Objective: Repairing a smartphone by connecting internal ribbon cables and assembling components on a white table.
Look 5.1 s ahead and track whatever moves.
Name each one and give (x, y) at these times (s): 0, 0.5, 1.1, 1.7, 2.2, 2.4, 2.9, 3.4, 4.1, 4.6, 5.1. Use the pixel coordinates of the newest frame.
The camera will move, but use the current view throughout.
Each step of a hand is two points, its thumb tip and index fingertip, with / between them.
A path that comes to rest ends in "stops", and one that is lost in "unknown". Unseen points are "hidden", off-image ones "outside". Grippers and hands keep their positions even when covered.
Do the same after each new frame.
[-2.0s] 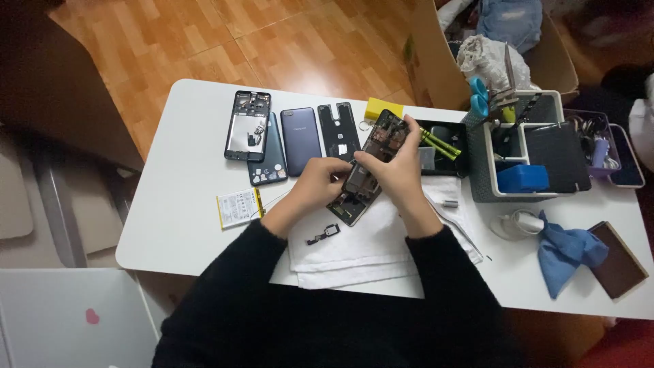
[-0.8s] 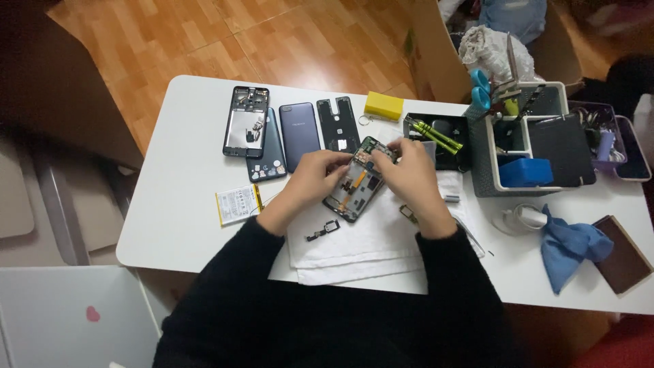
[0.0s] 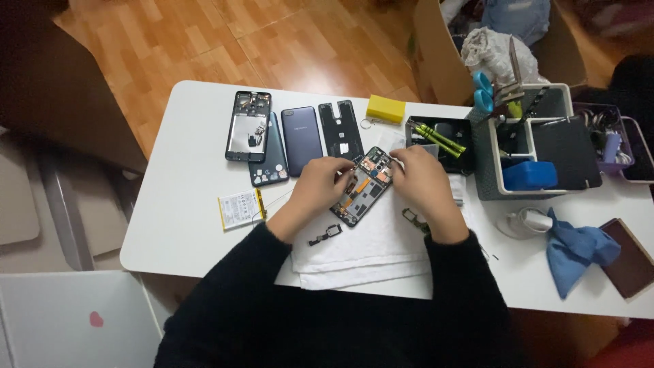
opened smartphone chassis: (365, 187) (359, 193) (353, 196) (354, 203) (350, 205) (350, 207) (349, 209) (348, 217) stops
small black speaker module: (326, 234) (326, 234) (326, 234) (326, 234) (326, 234) (321, 240) (366, 234) (399, 189) (398, 195) stops
left hand: (349, 173)/(354, 166) (349, 174)/(351, 163) (344, 177)/(353, 171) (343, 185)/(353, 177) (336, 187)/(348, 182) (337, 188)/(348, 182) (335, 190)/(348, 185) (326, 204)/(333, 191) (345, 221)/(350, 209) (347, 221)/(348, 209) (349, 214)/(349, 216)
right hand: (394, 163)/(392, 154) (389, 169)/(390, 163) (383, 166)/(384, 163) (385, 186)/(390, 189) (338, 243)/(334, 241) (329, 247)/(328, 245) (357, 237)/(353, 232) (405, 199)/(398, 187) (405, 205)/(398, 191) (400, 209)/(396, 193) (398, 210)/(395, 193)

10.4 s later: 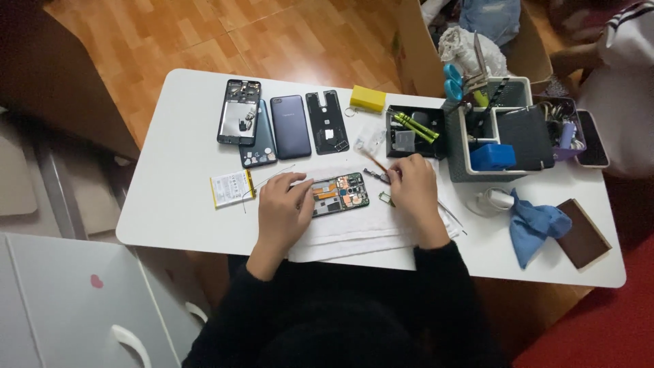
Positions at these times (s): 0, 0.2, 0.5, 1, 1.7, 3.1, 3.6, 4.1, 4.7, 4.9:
orange ribbon cable: (376, 162) (374, 162) (329, 194) (321, 193) (325, 204) (324, 203) (323, 200) stops
left hand: (308, 189)/(311, 183) (306, 188)/(312, 176) (312, 196)/(318, 186) (300, 204)/(308, 195) (301, 214)/(308, 208) (303, 212)/(308, 204) (304, 207)/(308, 204) stops
right hand: (392, 169)/(392, 169) (385, 176)/(385, 176) (354, 203)/(349, 197) (346, 197)/(336, 189) (359, 203)/(353, 198) (355, 207)/(346, 195) stops

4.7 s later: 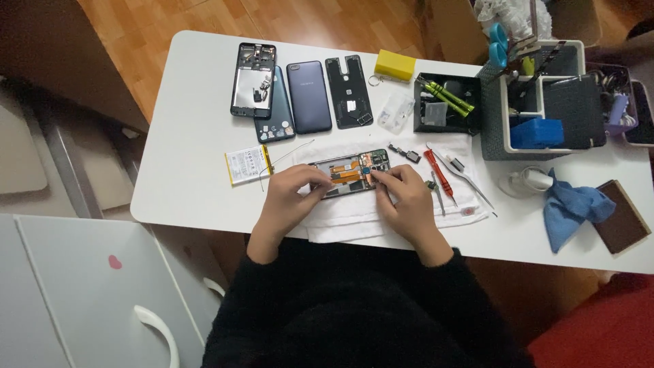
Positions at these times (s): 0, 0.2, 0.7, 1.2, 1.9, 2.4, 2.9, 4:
left hand: (326, 186)/(333, 183) (328, 188)/(333, 184) (327, 191)/(334, 187) (329, 190)/(334, 186) (328, 187)/(333, 182) (327, 187)/(333, 180) (326, 190)/(333, 183) (359, 197)/(360, 182)
right hand: (380, 185)/(374, 173) (379, 186)/(371, 175) (377, 190)/(368, 183) (377, 189)/(368, 182) (377, 189)/(368, 181) (376, 190)/(368, 182) (376, 191)/(367, 180) (369, 188)/(371, 186)

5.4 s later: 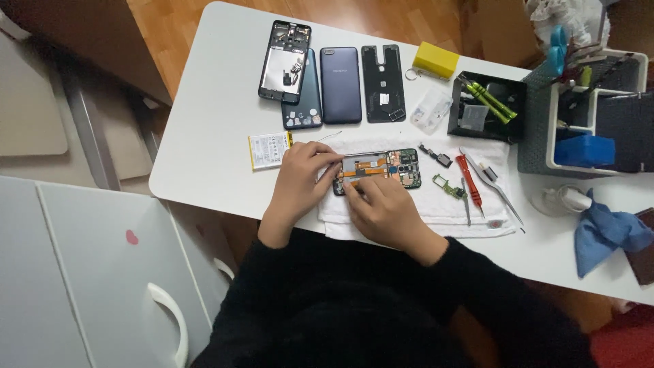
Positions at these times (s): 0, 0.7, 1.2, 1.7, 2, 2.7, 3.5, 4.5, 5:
orange ribbon cable: (364, 177) (344, 178) (348, 174) (361, 178) stops
small green circuit board: (449, 187) (449, 187) (449, 187) (448, 187) (447, 186) (367, 200) (360, 173) stops
left hand: (340, 166)/(343, 158) (334, 172)/(333, 167) (340, 173)/(337, 169) (340, 172)/(337, 169) (339, 171)/(336, 168) (337, 165)/(339, 163) (336, 164)/(333, 156) (358, 185)/(358, 163) (353, 178)/(355, 164)
right hand: (354, 201)/(345, 188) (345, 188)/(349, 184) (353, 188)/(348, 182) (424, 179)/(422, 167) (450, 192)/(455, 183) (362, 207)/(369, 196) (361, 186)/(357, 174) (372, 166)/(369, 167) (369, 181)/(367, 183)

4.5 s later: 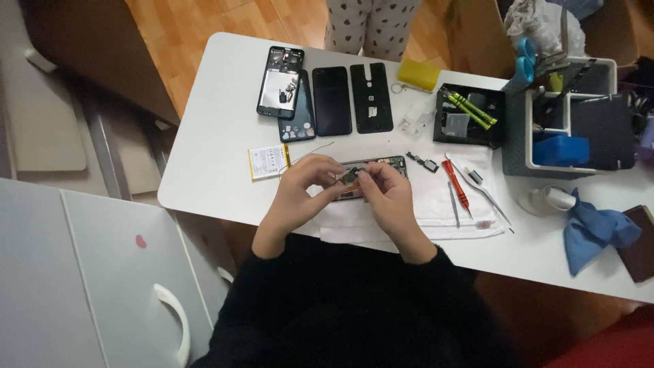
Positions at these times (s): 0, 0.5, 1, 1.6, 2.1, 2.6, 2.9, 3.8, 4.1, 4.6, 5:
small green circuit board: (349, 177) (350, 183) (342, 185) (340, 183) (326, 175) (326, 170) (331, 178) (329, 186) stops
left hand: (346, 189)/(344, 169) (341, 183)/(342, 170) (337, 178)/(334, 161) (339, 192)/(341, 173) (324, 181)/(323, 162) (324, 171)/(324, 161) (321, 185)/(328, 181) (333, 206)/(331, 172) (337, 207)/(330, 171) (335, 199)/(333, 168) (335, 200)/(335, 170)
right hand: (360, 173)/(358, 174) (358, 187)/(357, 189) (348, 194)/(346, 200) (352, 174)/(348, 175) (340, 199)/(336, 189) (341, 196)/(338, 186) (341, 194)/(340, 188) stops

